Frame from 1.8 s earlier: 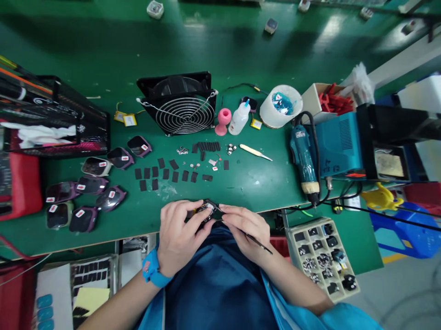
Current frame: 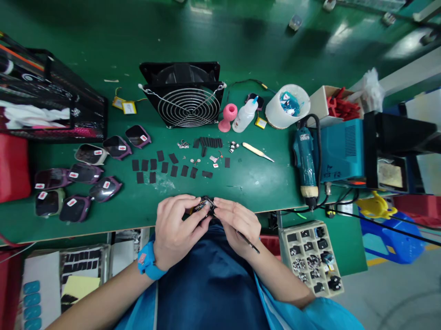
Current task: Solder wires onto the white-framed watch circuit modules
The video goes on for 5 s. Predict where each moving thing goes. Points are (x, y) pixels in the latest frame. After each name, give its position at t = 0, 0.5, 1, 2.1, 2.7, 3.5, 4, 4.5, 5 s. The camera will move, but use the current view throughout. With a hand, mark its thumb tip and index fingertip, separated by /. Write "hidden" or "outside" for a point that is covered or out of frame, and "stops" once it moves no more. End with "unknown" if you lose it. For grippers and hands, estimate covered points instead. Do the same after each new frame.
black tweezers: (243, 237) (242, 230) (241, 228) (239, 232) (242, 231) (243, 228) (242, 232) (243, 229) (248, 220)

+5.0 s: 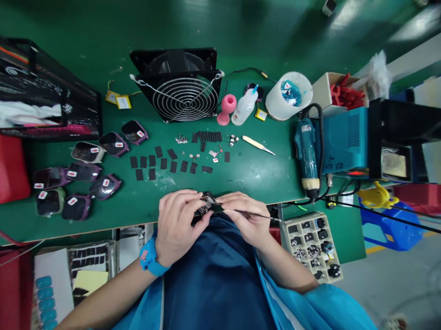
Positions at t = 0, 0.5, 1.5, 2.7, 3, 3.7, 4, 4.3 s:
black tweezers: (249, 214) (245, 225) (244, 220) (244, 222) (245, 222) stops
left hand: (207, 207)/(206, 203) (205, 222)/(209, 227) (209, 215)/(207, 219) stops
right hand: (225, 211)/(220, 210) (220, 234)/(216, 229) (221, 210)/(211, 212) (221, 210)/(214, 211) (223, 211)/(213, 210) (222, 210)/(213, 210) (224, 209)/(214, 211) (225, 210)/(216, 212)

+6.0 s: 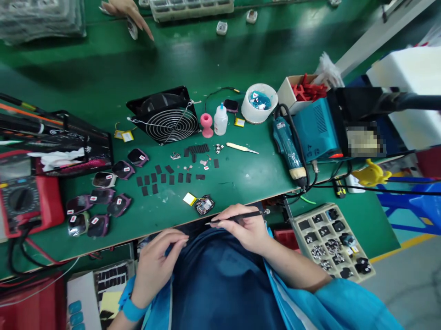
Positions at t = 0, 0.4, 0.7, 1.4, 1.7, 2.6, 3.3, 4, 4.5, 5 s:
black tweezers: (236, 217) (243, 204) (237, 204) (230, 213) (233, 210) (230, 208) (231, 209) (234, 195) (246, 174) (254, 171)
left hand: (185, 240)/(186, 243) (158, 235)/(150, 255) (169, 236)/(155, 259) (199, 216)/(199, 213) (202, 213)/(200, 209) (200, 214)/(205, 204) (200, 214)/(203, 205) (185, 206)/(199, 203) (207, 214)/(208, 198) (187, 206)/(192, 203)
right hand: (217, 224)/(214, 222) (224, 208)/(221, 206) (222, 207)/(217, 206) (212, 211)/(205, 214) (213, 209)/(205, 211) (212, 209)/(202, 210) (212, 208)/(202, 209) (219, 200)/(215, 200) (237, 179)/(246, 189) (202, 216)/(206, 207)

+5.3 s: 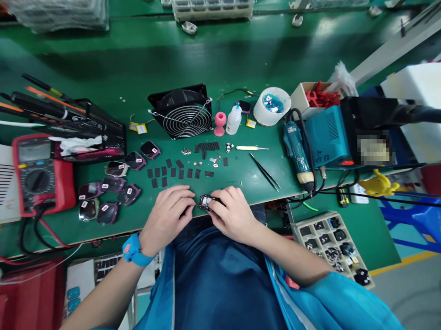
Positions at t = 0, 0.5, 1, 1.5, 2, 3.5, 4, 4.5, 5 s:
black tweezers: (264, 171) (264, 171) (258, 168) (247, 195) (229, 207) (232, 211) stops
left hand: (190, 204)/(195, 207) (197, 213)/(204, 212) stops
right hand: (210, 209)/(206, 205) (244, 181)/(249, 174) (257, 169)/(263, 175) (230, 199)/(228, 199) (209, 214)/(205, 215) (214, 216)/(210, 219) stops

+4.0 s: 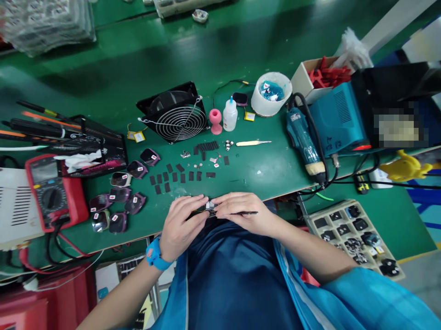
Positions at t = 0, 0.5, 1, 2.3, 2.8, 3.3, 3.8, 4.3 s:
black tweezers: (238, 214) (236, 213) (238, 214) (242, 231) (240, 230) (242, 223) stops

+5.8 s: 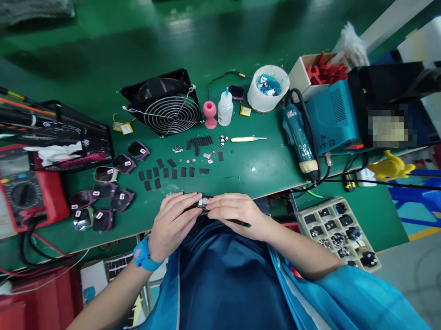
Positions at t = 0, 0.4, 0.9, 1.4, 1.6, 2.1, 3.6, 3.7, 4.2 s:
black tweezers: (233, 221) (234, 217) (231, 218) (231, 216) (229, 217) (224, 206) (228, 205) stops
left hand: (197, 213)/(202, 214) (196, 211)/(193, 219) (195, 212)/(193, 220) (195, 212)/(194, 218) (196, 212)/(195, 218) (196, 212)/(197, 218) (195, 211)/(200, 214) stops
right hand: (214, 220)/(206, 223) (211, 220)/(204, 221) (208, 220)/(200, 222) (209, 220)/(203, 223) (206, 221)/(201, 223) (204, 214)/(202, 217) (208, 215)/(207, 218) stops

